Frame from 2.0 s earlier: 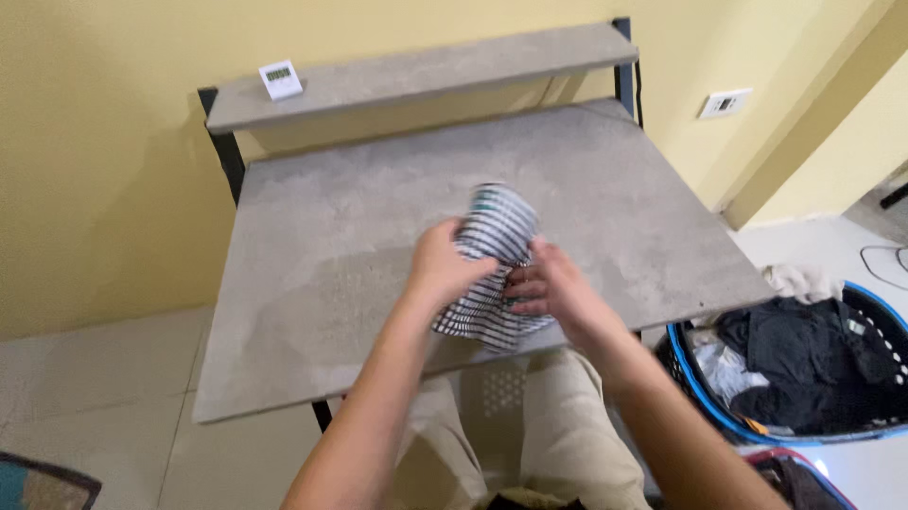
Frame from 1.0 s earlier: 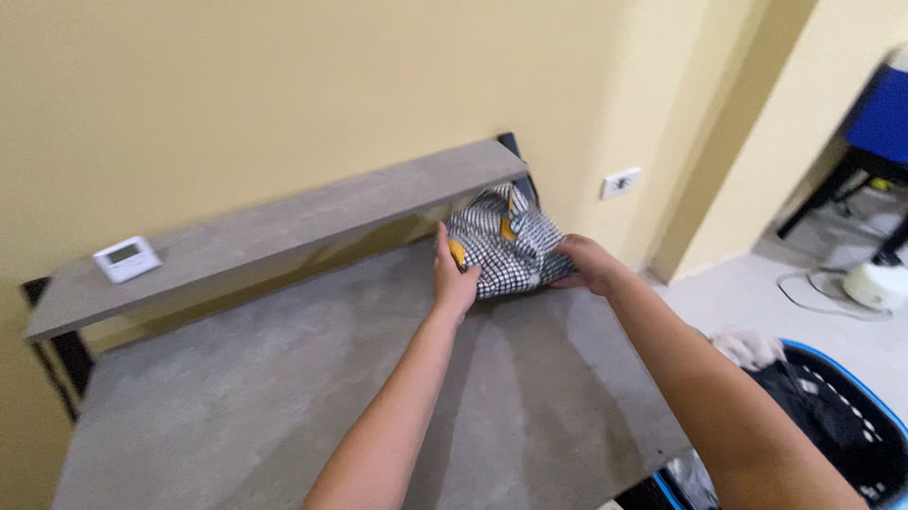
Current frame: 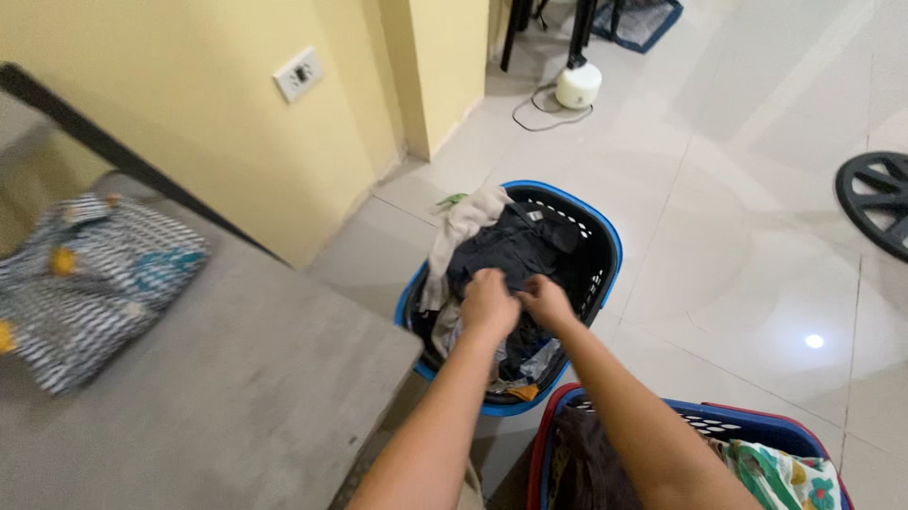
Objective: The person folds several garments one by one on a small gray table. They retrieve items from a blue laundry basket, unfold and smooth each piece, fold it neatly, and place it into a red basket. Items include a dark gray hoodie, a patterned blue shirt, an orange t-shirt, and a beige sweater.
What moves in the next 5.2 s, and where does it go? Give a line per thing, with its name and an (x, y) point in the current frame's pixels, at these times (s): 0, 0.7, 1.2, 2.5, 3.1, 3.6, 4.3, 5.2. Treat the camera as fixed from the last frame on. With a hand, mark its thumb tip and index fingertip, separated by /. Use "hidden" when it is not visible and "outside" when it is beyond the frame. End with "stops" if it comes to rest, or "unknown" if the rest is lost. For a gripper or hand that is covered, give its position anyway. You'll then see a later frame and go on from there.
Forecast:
dark gray printed t-shirt: (511, 262) (506, 241) (556, 308) hidden outside outside outside hidden
left hand: (512, 295)/(501, 276) (470, 291)/(465, 275) (521, 346)/(492, 279) unknown
right hand: (519, 295)/(528, 283) (498, 257)/(509, 245) (632, 283)/(617, 280) unknown

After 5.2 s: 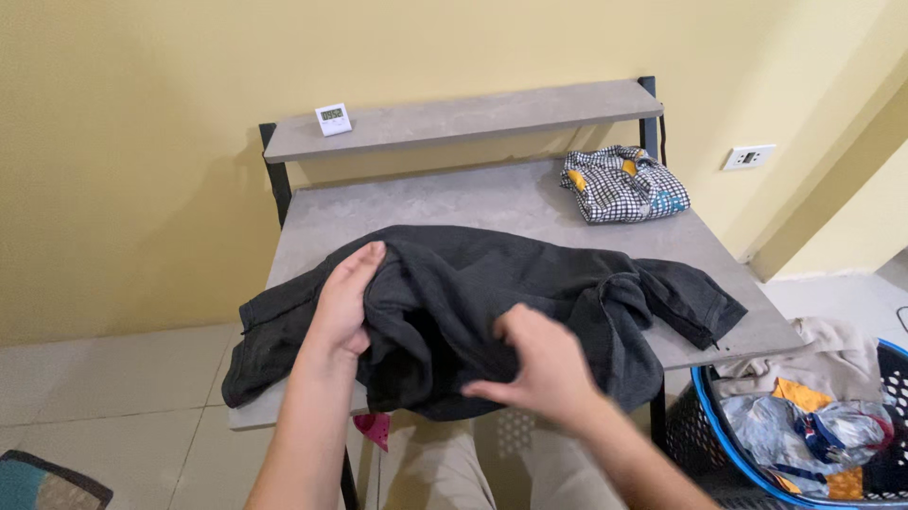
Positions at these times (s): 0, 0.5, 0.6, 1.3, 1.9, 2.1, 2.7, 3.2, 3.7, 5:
dark gray printed t-shirt: (482, 315) (489, 329) (491, 327) (494, 311) (515, 323) (495, 307) (607, 250) (494, 269) (490, 298) (494, 300)
left hand: (377, 248)/(393, 254) (337, 290)/(352, 273) (345, 285)/(358, 276) (326, 247)/(336, 230) (394, 262)/(387, 257) (420, 250)/(449, 244) (420, 368)/(446, 343) (380, 260)/(381, 257) (285, 304)/(277, 301) (510, 223)/(518, 227)
right hand: (474, 384)/(504, 336) (603, 326)/(599, 263) (663, 300)/(648, 253) (673, 258)/(660, 238) (595, 303)/(614, 281) (534, 292)/(547, 281) (612, 244)/(587, 222) (598, 344)/(565, 321) (709, 281)/(717, 278) (606, 310)/(601, 280)

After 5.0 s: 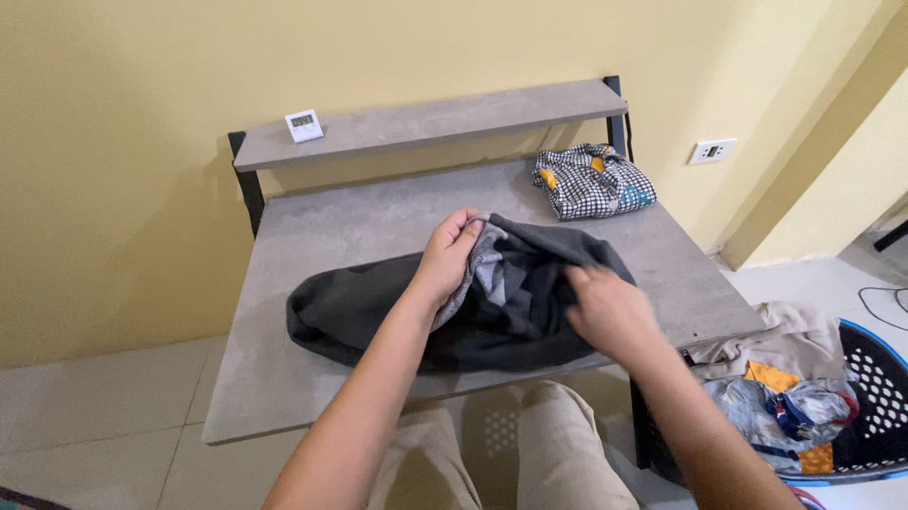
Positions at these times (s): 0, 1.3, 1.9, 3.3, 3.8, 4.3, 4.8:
dark gray printed t-shirt: (468, 300) (456, 296) (472, 296) (471, 315) (450, 310) (452, 312) (503, 310)
left hand: (480, 223)/(488, 227) (532, 311)/(498, 273) (486, 279)/(493, 253) (456, 264)/(426, 260) (512, 290)/(504, 295) (562, 288)/(554, 291) (489, 285)/(468, 260)
right hand: (577, 304)/(571, 275) (545, 266)/(525, 257) (510, 321)/(501, 296) (610, 300)/(612, 299) (610, 307)/(620, 313) (554, 325)/(548, 324) (704, 255)/(669, 248)

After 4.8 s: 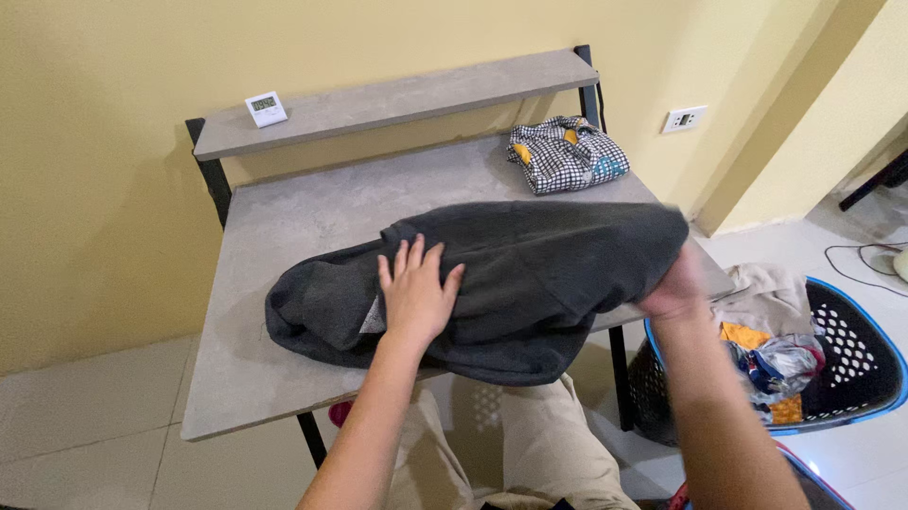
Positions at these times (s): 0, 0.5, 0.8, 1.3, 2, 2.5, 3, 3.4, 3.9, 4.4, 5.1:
dark gray printed t-shirt: (475, 290) (474, 295) (478, 298) (492, 297) (452, 304) (466, 309) (467, 309) (472, 315) (465, 318) (480, 305) (464, 317)
left hand: (460, 267)/(437, 243) (443, 275)/(425, 251) (395, 276)/(389, 262) (318, 328)/(288, 300) (268, 279)/(253, 265) (391, 336)/(380, 338) (349, 295)/(345, 276) (374, 313)/(364, 289) (391, 329)/(393, 312) (370, 275)/(377, 265) (49, 345)/(37, 355)
right hand: (668, 222)/(634, 217) (738, 230)/(735, 227) (711, 247)/(747, 227) (393, 337)/(373, 292) (471, 207)/(474, 194) (421, 326)/(402, 310) (445, 326)/(437, 330) (392, 317)/(391, 290) (380, 261)/(385, 256) (394, 290)/(387, 272) (460, 299)/(445, 269)

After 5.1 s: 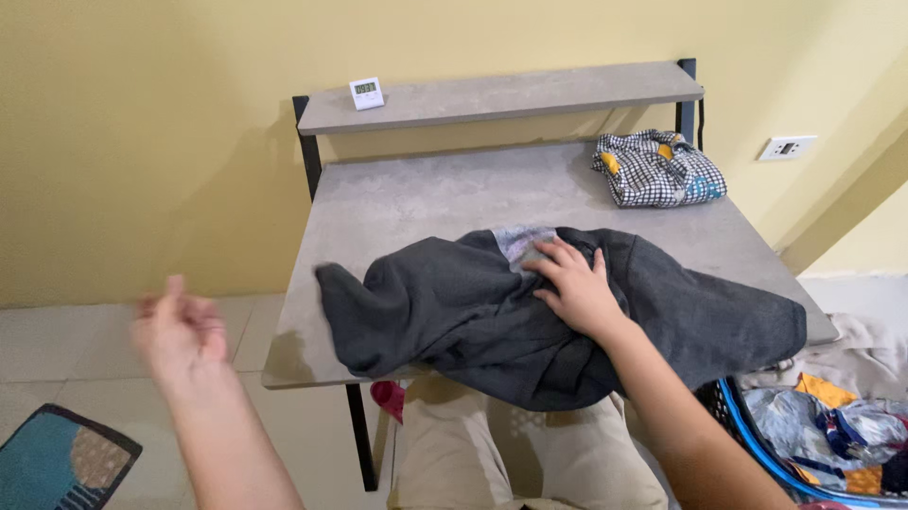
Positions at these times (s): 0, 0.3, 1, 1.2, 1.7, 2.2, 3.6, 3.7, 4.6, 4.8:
dark gray printed t-shirt: (539, 315) (539, 312) (515, 283) (502, 275) (495, 250) (498, 250) (489, 231) (495, 228) (477, 63) (493, 99)
left hand: (178, 276)/(167, 283) (363, 276)/(349, 260) (322, 189)/(343, 196) (284, 145)/(306, 153) (384, 190)/(365, 162) (389, 382)/(390, 330) (266, 242)/(277, 234) (260, 238)/(276, 229) outside outside
right hand: (537, 295)/(527, 264) (583, 277)/(605, 249) (686, 248)/(667, 225) (690, 250)/(685, 230) (608, 185)/(611, 156) (667, 304)/(647, 285) (759, 207)/(762, 190) (754, 194)/(750, 188) outside outside

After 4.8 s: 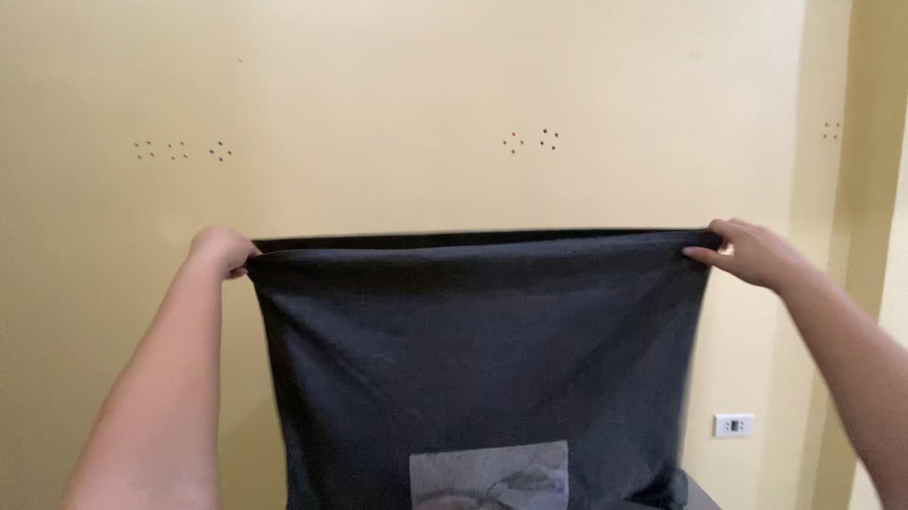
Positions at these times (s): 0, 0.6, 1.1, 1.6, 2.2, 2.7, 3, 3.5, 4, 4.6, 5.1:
dark gray printed t-shirt: (482, 371) (508, 472) (461, 404) (463, 338) (531, 498) outside outside (516, 481) (495, 418) (498, 323) outside
left hand: (261, 260)/(247, 264) (526, 305)/(508, 302) (386, 175)/(381, 183) (275, 206)/(273, 220) (289, 443)/(301, 450) (295, 492)/(309, 503) outside (290, 443)/(295, 442) (274, 308)/(241, 317) (278, 261)/(265, 271) outside
right hand: (693, 253)/(712, 240) (510, 278)/(534, 253) (599, 434)/(595, 408) (657, 246)/(654, 231) (739, 490)/(710, 445) (730, 461)/(707, 445) outside (764, 426)/(764, 428) (755, 276)/(763, 285) (766, 252)/(782, 245) outside

